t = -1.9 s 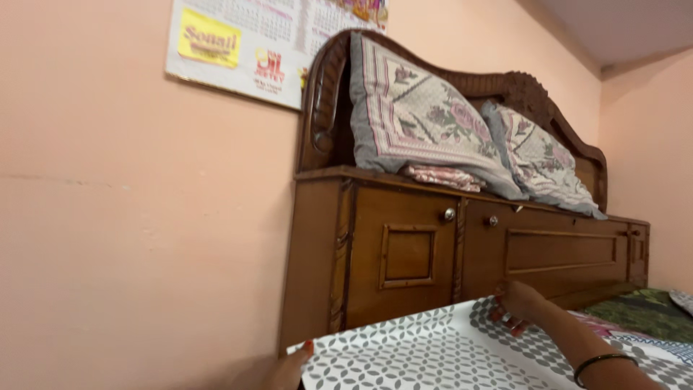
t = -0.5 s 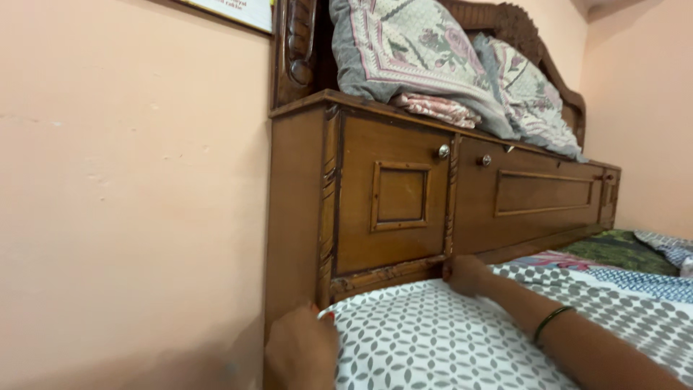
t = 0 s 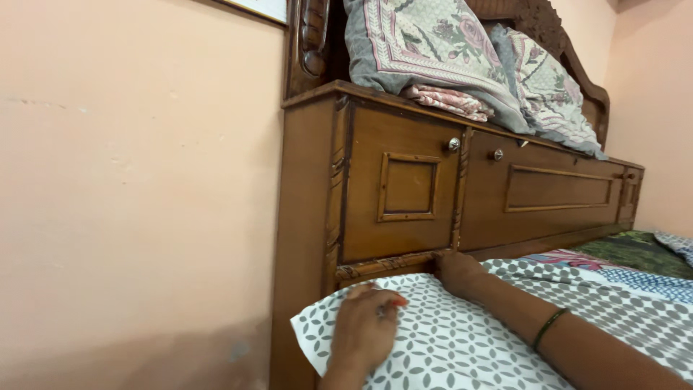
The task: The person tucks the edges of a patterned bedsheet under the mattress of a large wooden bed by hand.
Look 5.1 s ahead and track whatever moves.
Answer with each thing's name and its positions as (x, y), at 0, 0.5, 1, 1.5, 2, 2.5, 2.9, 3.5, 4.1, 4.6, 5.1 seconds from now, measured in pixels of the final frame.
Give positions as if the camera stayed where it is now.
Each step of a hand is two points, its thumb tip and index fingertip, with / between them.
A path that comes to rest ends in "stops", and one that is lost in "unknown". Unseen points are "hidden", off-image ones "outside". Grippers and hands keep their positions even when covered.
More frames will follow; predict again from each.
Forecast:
white, grey and blue patterned bedsheet: (498, 330) outside outside outside (633, 322) (648, 345) (612, 354) (600, 338) (651, 291) (672, 272) (527, 295)
left hand: (394, 303)/(403, 305) (379, 302)/(381, 288) (422, 316)/(411, 297) (490, 349)/(462, 319) (467, 326)/(439, 302) (473, 310)/(444, 286) (443, 293)/(401, 276) (489, 293)/(476, 279) (510, 302)/(488, 278) (508, 324)/(484, 289) (498, 314)/(462, 274)
right hand: (439, 274)/(445, 273) (421, 308)/(440, 290) (508, 377)/(500, 319) outside/(507, 363) (599, 389)/(585, 359) (669, 387)/(642, 355) (653, 357)/(638, 337) (546, 266)/(552, 257) (518, 278)/(525, 265) (518, 279)/(523, 262) (520, 269)/(519, 268)

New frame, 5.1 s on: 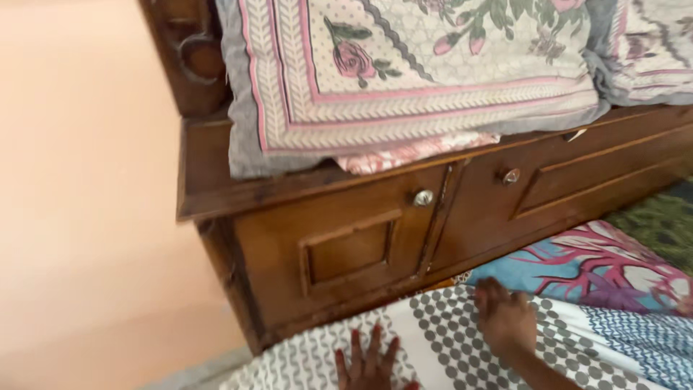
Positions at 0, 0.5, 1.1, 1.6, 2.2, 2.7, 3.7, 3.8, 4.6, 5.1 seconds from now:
white, grey and blue patterned bedsheet: (466, 347) (489, 358) (503, 345) (531, 359) hidden hidden hidden hidden hidden outside
left hand: (419, 379)/(395, 335) (428, 376)/(397, 325) (397, 342)/(388, 321) (413, 386)/(393, 338) outside/(642, 366) unknown
right hand: (481, 297)/(484, 287) (488, 309)/(488, 291) (465, 280)/(469, 272) (446, 280)/(454, 267) (547, 296)/(525, 267) outside/(667, 224) outside outside (609, 297)/(592, 290) (615, 326)/(594, 317)

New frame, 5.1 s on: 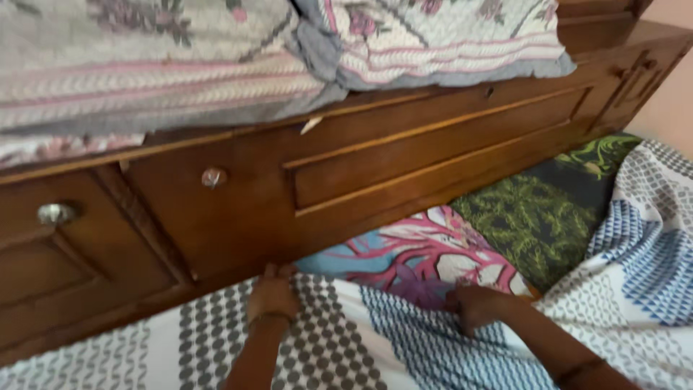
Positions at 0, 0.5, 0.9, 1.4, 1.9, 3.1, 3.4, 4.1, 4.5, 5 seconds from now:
white, grey and blue patterned bedsheet: (422, 347) outside (448, 342) (415, 357) outside (410, 353) (414, 355) hidden hidden hidden
left hand: (289, 291)/(293, 271) (271, 290)/(267, 277) (253, 321)/(256, 311) (247, 321)/(239, 325) (235, 301)/(235, 304) (279, 330)/(260, 304) (287, 326)/(280, 314) (237, 337)/(238, 301) (233, 338)/(221, 335) (206, 282)/(210, 279)
right hand: (470, 332)/(458, 320) (469, 259)/(474, 248) (477, 309)/(472, 297) (493, 345)/(501, 335) (465, 335)/(484, 334) (428, 283)/(417, 263) (426, 280)/(423, 280) (444, 228)/(445, 213) (439, 257)/(436, 252) (441, 263)/(440, 260)

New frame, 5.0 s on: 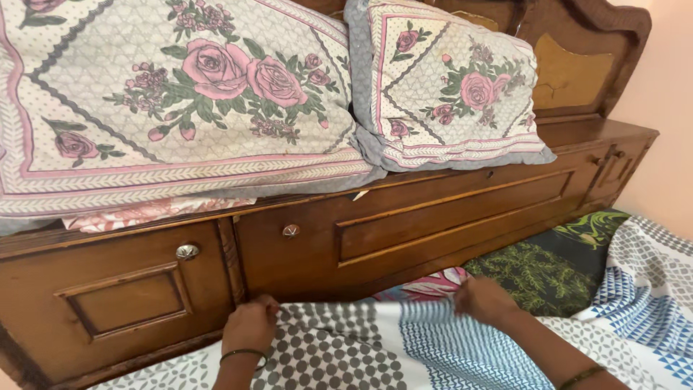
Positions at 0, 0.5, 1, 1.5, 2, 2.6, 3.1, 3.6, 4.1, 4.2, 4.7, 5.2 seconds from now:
white, grey and blue patterned bedsheet: (455, 347) (443, 347) (421, 362) (400, 358) (386, 343) (345, 356) (306, 381) (254, 381) (261, 368) (259, 374) (285, 383) (291, 383)
left hand: (273, 310)/(274, 308) (252, 348)/(257, 342) (249, 343)/(252, 342) (253, 356)/(245, 356) (237, 334)/(235, 320) outside outside outside outside outside outside outside
right hand: (458, 302)/(457, 300) (465, 295)/(462, 291) (389, 314)/(388, 297) (388, 298)/(385, 302) (384, 285)/(389, 286) (341, 309)/(342, 303) (282, 328)/(287, 326) (286, 317)/(288, 314) (293, 344)/(288, 337) (289, 344)/(291, 336) (290, 356)/(291, 351) (301, 364)/(303, 358)

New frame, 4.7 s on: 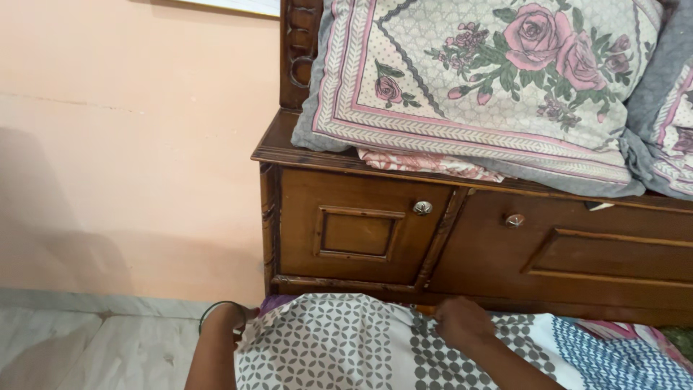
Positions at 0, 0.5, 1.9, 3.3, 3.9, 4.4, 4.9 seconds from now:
white, grey and blue patterned bedsheet: (422, 352) (428, 355) (424, 333) (415, 311) (412, 317) (410, 317) (417, 318)
left hand: (255, 312)/(245, 333) (257, 321)/(248, 341) (245, 288)/(241, 276) (249, 287)/(241, 286) (254, 295)/(254, 288) (249, 293)/(247, 284) (239, 284)/(236, 282)
right hand: (440, 332)/(440, 327) (446, 343)/(449, 338) (474, 331)/(472, 298) (496, 308)/(509, 288) (466, 325)/(470, 309) (424, 312)/(422, 291) (441, 318)/(436, 297)

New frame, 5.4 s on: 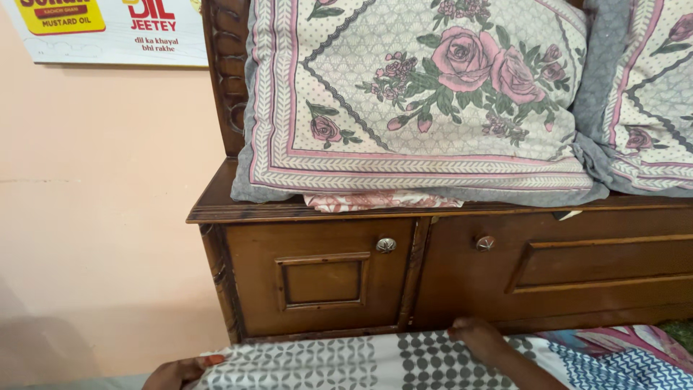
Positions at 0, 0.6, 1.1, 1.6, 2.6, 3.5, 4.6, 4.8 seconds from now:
white, grey and blue patterned bedsheet: (417, 363) (415, 356) (419, 366) (500, 379) outside outside outside outside
left hand: (196, 371)/(209, 352) (235, 357)/(230, 336) (232, 362)/(217, 350) (388, 380)/(385, 351) (454, 385)/(433, 350) (522, 342)/(516, 321) (492, 353)/(488, 320) (498, 355)/(493, 323)
right hand: (447, 331)/(454, 341) (482, 332)/(484, 329) (475, 342)/(471, 321) (418, 371)/(418, 349) outside/(556, 365) outside outside outside

